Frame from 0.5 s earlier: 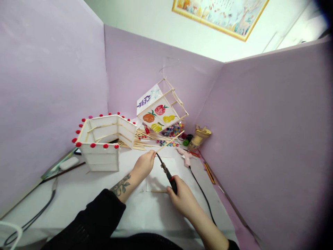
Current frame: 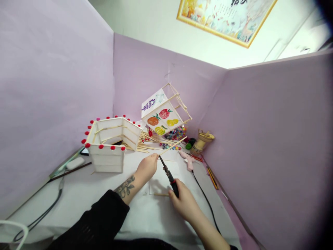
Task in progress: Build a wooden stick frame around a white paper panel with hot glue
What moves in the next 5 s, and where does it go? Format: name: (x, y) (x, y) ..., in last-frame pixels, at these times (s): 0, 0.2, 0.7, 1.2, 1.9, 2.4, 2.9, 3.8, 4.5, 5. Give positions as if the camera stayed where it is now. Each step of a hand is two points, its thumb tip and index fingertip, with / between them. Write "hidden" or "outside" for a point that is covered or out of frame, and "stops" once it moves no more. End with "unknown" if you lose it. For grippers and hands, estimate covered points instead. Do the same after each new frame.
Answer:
black and red pruning shears: (170, 176) (169, 177) (171, 176) (168, 173) (170, 175) (173, 177) (192, 180) (219, 184) (219, 186) (218, 189)
wooden stick: (172, 146) (172, 146) (178, 148) (172, 144) hidden hidden hidden hidden (164, 145) (163, 158)
short wooden stick offcut: hidden hidden hidden (153, 156) (153, 157) (154, 158) hidden hidden (138, 158) (138, 158)
left hand: (156, 158)/(158, 159) (156, 158)/(158, 160) (157, 160)/(160, 162) (152, 157)/(152, 158) (152, 158)/(151, 159) (153, 158)/(152, 158) (143, 155)/(144, 151) (152, 157)/(153, 156) (158, 163)/(156, 160) (165, 161)/(163, 159)
right hand: (171, 191)/(170, 187) (171, 191)/(170, 186) (171, 189)/(172, 184) (165, 181)/(167, 183) stops

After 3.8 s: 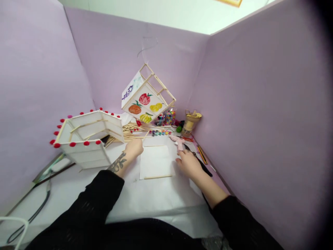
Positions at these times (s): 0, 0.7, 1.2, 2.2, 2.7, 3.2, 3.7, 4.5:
wooden stick: hidden (150, 133) (143, 146) (154, 153) (152, 154) (173, 146) (174, 153) (173, 160)
wooden stick: hidden (141, 143) (144, 141) (158, 145) (156, 148) (186, 139) (181, 146) (179, 152)
left hand: (139, 147)/(141, 145) (144, 152)/(143, 149) (147, 148)/(148, 147) (155, 162)/(158, 162) (149, 169)/(155, 161) (149, 174)/(153, 160) (141, 155)/(139, 147) (148, 144)/(147, 132)
right hand: (177, 158)/(177, 156) (153, 136)/(152, 136) (155, 160)/(155, 163) (155, 150)/(153, 149) (151, 153)/(150, 153) (179, 140)/(178, 139) (177, 144)/(178, 145) (177, 149)/(176, 151)

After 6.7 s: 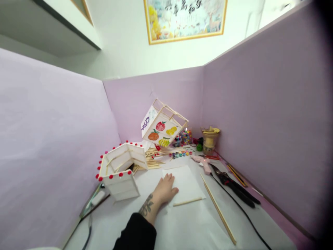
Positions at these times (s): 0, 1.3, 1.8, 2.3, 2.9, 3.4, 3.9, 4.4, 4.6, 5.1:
wooden stick: (222, 218) (222, 218) (222, 218) (222, 218) (222, 213) (208, 187) (184, 188) stops
wooden stick: (218, 210) (218, 210) (218, 210) (218, 210) (216, 204) (205, 179) (182, 181) (185, 182) stops
left hand: (176, 188)/(173, 176) (176, 187)/(174, 175) (176, 188)/(174, 175) (175, 188)/(174, 175) (176, 184)/(177, 175) (182, 192)/(180, 178) (184, 182)/(185, 179) (188, 189)/(189, 186) (188, 188)/(189, 184) (187, 186)/(188, 185)

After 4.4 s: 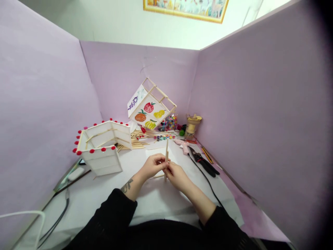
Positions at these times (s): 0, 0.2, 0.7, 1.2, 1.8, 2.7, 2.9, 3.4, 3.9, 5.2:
wooden stick: (166, 165) (166, 165) (165, 166) (166, 168) (168, 167) (170, 159) (171, 158) (166, 172) (167, 165) (166, 165)
wooden stick: (166, 160) (167, 160) (166, 161) (167, 162) (169, 161) (171, 153) (172, 153) (167, 168) (168, 159) (167, 159)
left hand: (169, 164)/(170, 163) (169, 164)/(170, 161) (168, 162)/(169, 162) (165, 169)/(169, 165) (170, 173)/(170, 175) (172, 165)/(174, 169) (172, 165)/(174, 169) (173, 164)/(173, 165) (171, 163)/(173, 165) (170, 164)/(171, 164)
right hand: (164, 168)/(161, 168) (163, 168)/(160, 167) (168, 167)/(165, 167) (168, 156)/(167, 159) (169, 158)/(167, 160) (172, 157)/(169, 159) (171, 157)/(169, 159) (168, 151)/(169, 154) (169, 154)/(167, 154) (203, 167)/(207, 167)

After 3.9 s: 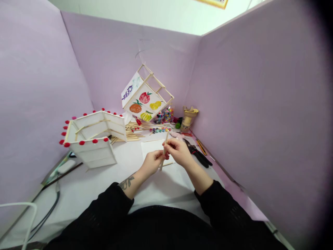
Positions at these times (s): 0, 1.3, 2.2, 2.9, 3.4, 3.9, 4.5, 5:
black and red pruning shears: (197, 153) (195, 153) (185, 146) (179, 148) (178, 148) (181, 150) (170, 137) (157, 132)
wooden stick: (163, 157) (162, 157) (162, 169) (161, 169) (161, 169) (160, 172) (153, 154) (143, 150)
wooden stick: (164, 151) (163, 151) (162, 160) (162, 160) (162, 162) (162, 164) (154, 149) (144, 149)
left hand: (167, 156)/(168, 157) (165, 156)/(166, 156) (166, 160)/(165, 159) (166, 160)/(166, 160) (166, 162)/(166, 161) (167, 166)/(167, 165) (158, 152)/(157, 150) (147, 147)/(147, 145)
right hand: (165, 146)/(164, 147) (197, 159)/(201, 159) (189, 158)/(192, 158) (184, 157)/(187, 157) (183, 159)/(184, 159) (187, 160)/(185, 158) (176, 146)/(175, 144) (164, 139)/(167, 138)

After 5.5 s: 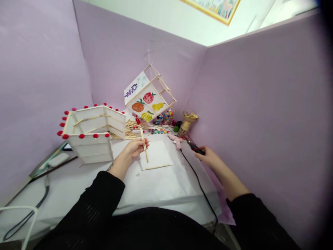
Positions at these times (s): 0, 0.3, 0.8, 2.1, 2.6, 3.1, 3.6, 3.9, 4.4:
black and red pruning shears: (180, 148) (193, 157) (189, 155) stops
wooden stick: (145, 146) (151, 154) (150, 144) (154, 139) (149, 136) (154, 148) (179, 150) (167, 155) (146, 147)
wooden stick: (145, 145) (152, 154) (149, 145) (155, 138) (150, 135) (155, 147) (180, 150) (169, 155) (148, 146)
left hand: (146, 143)/(146, 140) (155, 150)/(154, 149) (154, 143)/(153, 143) (146, 145)/(150, 143) (145, 143)/(148, 143) (155, 145)/(156, 150) (145, 149)/(146, 146) (149, 159)/(151, 156) (151, 147)/(153, 149)

